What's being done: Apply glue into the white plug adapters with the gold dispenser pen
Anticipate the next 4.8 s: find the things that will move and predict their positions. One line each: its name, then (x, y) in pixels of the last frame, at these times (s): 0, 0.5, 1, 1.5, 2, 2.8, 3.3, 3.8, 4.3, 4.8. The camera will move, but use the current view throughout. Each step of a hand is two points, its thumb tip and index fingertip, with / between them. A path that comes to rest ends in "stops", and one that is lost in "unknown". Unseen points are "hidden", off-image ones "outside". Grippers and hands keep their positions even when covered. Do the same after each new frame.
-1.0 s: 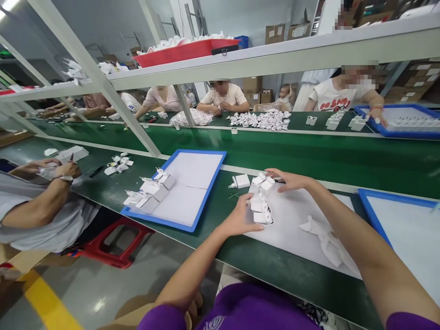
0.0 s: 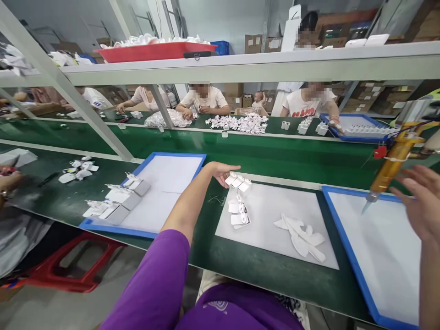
gold dispenser pen: (392, 163) (384, 160) (330, 150) (333, 148) (332, 143) (342, 146) (375, 166) stops
white plug adapter: (239, 220) (239, 220) (242, 220) (242, 220) (242, 220) (241, 220) (247, 221) (249, 227) (260, 236) (266, 237)
white plug adapter: (236, 208) (236, 208) (236, 208) (236, 208) (236, 208) (238, 213) (243, 213) stops
left hand: (241, 171)/(235, 182) (227, 181)/(225, 187) (241, 228)/(238, 217) (233, 210)/(231, 200) (241, 199)/(240, 196) (244, 235)/(234, 191) (252, 227)/(234, 194) (246, 227)/(233, 200) (249, 228)/(246, 214) (252, 232)/(258, 224)
right hand: (390, 179)/(395, 166) (357, 179)/(354, 175) (306, 162)/(302, 155) (304, 162)/(299, 154) (309, 156)/(306, 149) (322, 155)/(336, 150) (297, 213)/(326, 193) (245, 234)/(255, 217) (256, 249)/(262, 224) (261, 249)/(267, 225)

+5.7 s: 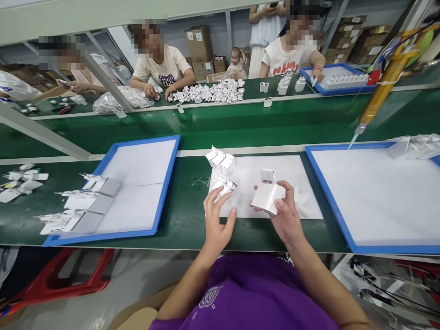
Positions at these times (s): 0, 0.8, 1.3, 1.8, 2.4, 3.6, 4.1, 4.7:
white plug adapter: (268, 197) (278, 188) (266, 191) (260, 189) (261, 190) (261, 190) (261, 190) (253, 202)
white plug adapter: (226, 187) (227, 187) (228, 192) (229, 189) (229, 194) (239, 209) (241, 202) (237, 206)
white plug adapter: (219, 181) (220, 180) (221, 185) (222, 183) (222, 187) (222, 192) (227, 197) (225, 205)
left hand: (233, 208)/(232, 195) (234, 206)/(233, 194) (233, 202)/(225, 191) (223, 190)/(223, 186) (225, 197)/(226, 188) (214, 193)/(221, 191) (230, 212)/(226, 197) (235, 219)/(232, 198)
right hand: (275, 199)/(275, 185) (291, 180)/(275, 176) (261, 194)/(267, 184) (262, 198)/(265, 193) (230, 203)/(235, 177) (241, 218)/(239, 199) (262, 203)/(269, 182) (250, 217)/(261, 188)

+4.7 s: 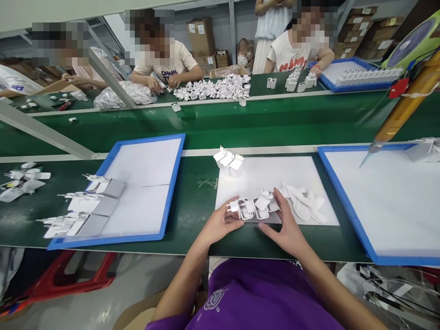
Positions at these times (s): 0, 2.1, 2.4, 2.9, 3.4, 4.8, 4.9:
white plug adapter: (220, 157) (209, 164) (202, 184) (233, 211) (233, 209) (285, 206) (283, 206)
white plug adapter: (236, 164) (236, 164) (236, 164) (251, 172) (248, 168) stops
left hand: (246, 223)/(241, 200) (216, 174)/(215, 159) (212, 195)/(212, 173) (236, 222)/(243, 197) (231, 206)/(235, 198) (277, 210)/(271, 189) (276, 209)/(270, 189)
right hand: (262, 221)/(274, 191) (320, 179)/(339, 152) (245, 180)/(248, 149) (256, 180)/(255, 154) unknown

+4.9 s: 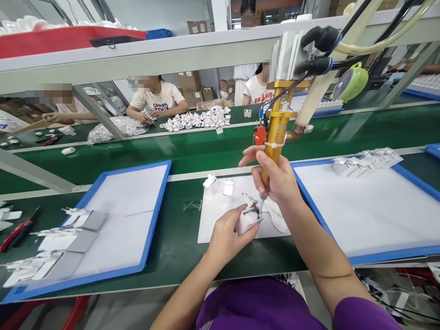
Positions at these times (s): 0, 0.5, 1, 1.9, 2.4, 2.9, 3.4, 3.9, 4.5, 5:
gold dispenser pen: (274, 145) (261, 145) (279, 137) (284, 134) (282, 132) (289, 130) (288, 130) (295, 125) (296, 128) (301, 124)
white plug adapter: (249, 219) (255, 214) (258, 199) (256, 184) stops
white plug adapter: (228, 188) (228, 188) (228, 188) (233, 204) (236, 207) (252, 208) (254, 208) (268, 203) (251, 198) (262, 192)
left hand: (253, 225)/(247, 207) (264, 219)/(253, 212) (262, 205)/(256, 194) (237, 209)/(236, 194) (242, 217)/(239, 204) (256, 216)/(252, 199) (258, 216)/(252, 201) (273, 209)/(263, 205) (254, 205)/(249, 197) (262, 199)/(259, 188)
right hand: (258, 152)/(247, 156) (247, 151)/(244, 162) (267, 148)/(270, 145) (267, 146)/(268, 140) (263, 148)/(258, 141) (258, 150)/(255, 155) (258, 150)/(253, 147) (255, 149)/(257, 155) (277, 139)/(272, 137) (280, 136)/(276, 136)

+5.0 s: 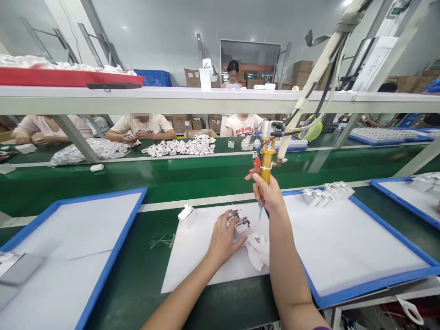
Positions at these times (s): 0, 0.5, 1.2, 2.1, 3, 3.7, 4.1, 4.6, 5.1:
gold dispenser pen: (265, 168) (252, 172) (251, 172) (249, 174) (256, 175) (254, 176) (253, 176) (261, 171) (288, 170)
white plug adapter: (186, 215) (186, 215) (200, 229) (214, 236) (232, 242) (234, 240) (247, 240) (240, 248) (246, 229)
left hand: (242, 234)/(239, 221) (190, 212)/(184, 205) (199, 219)/(199, 214) (219, 241)/(217, 232) (241, 249)/(236, 234) (243, 247)/(237, 235) (255, 246)/(248, 236) (246, 254)/(241, 240) (252, 235)/(246, 223)
right hand: (254, 174)/(252, 172) (240, 178)/(237, 175) (237, 179)/(236, 176) (235, 181)/(231, 179) (236, 185)/(234, 181) (237, 183)/(233, 183) (235, 184)/(235, 189) (251, 176)/(244, 176) (271, 186)/(281, 178)

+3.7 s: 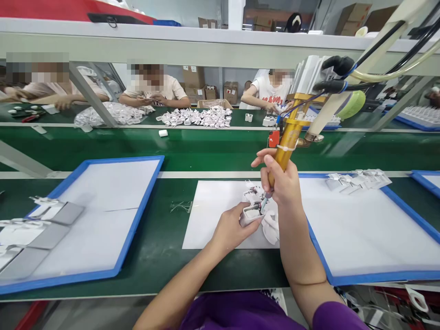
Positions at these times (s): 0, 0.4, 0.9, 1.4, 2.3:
gold dispenser pen: (284, 149) (283, 150) (290, 146) (319, 148) (328, 135)
white plug adapter: (252, 214) (264, 215) (255, 221) (262, 204) (263, 211)
white wiping cloth: (271, 225) (271, 225) (271, 225) (271, 225) (272, 259)
left hand: (259, 220)/(253, 208) (272, 222)/(264, 211) (259, 226)/(255, 213) (266, 210)/(260, 199) (268, 218)/(264, 204)
right hand: (266, 155)/(260, 156) (264, 156)/(261, 163) (283, 149)/(271, 149) (298, 163)/(309, 156) (284, 237)/(276, 230)

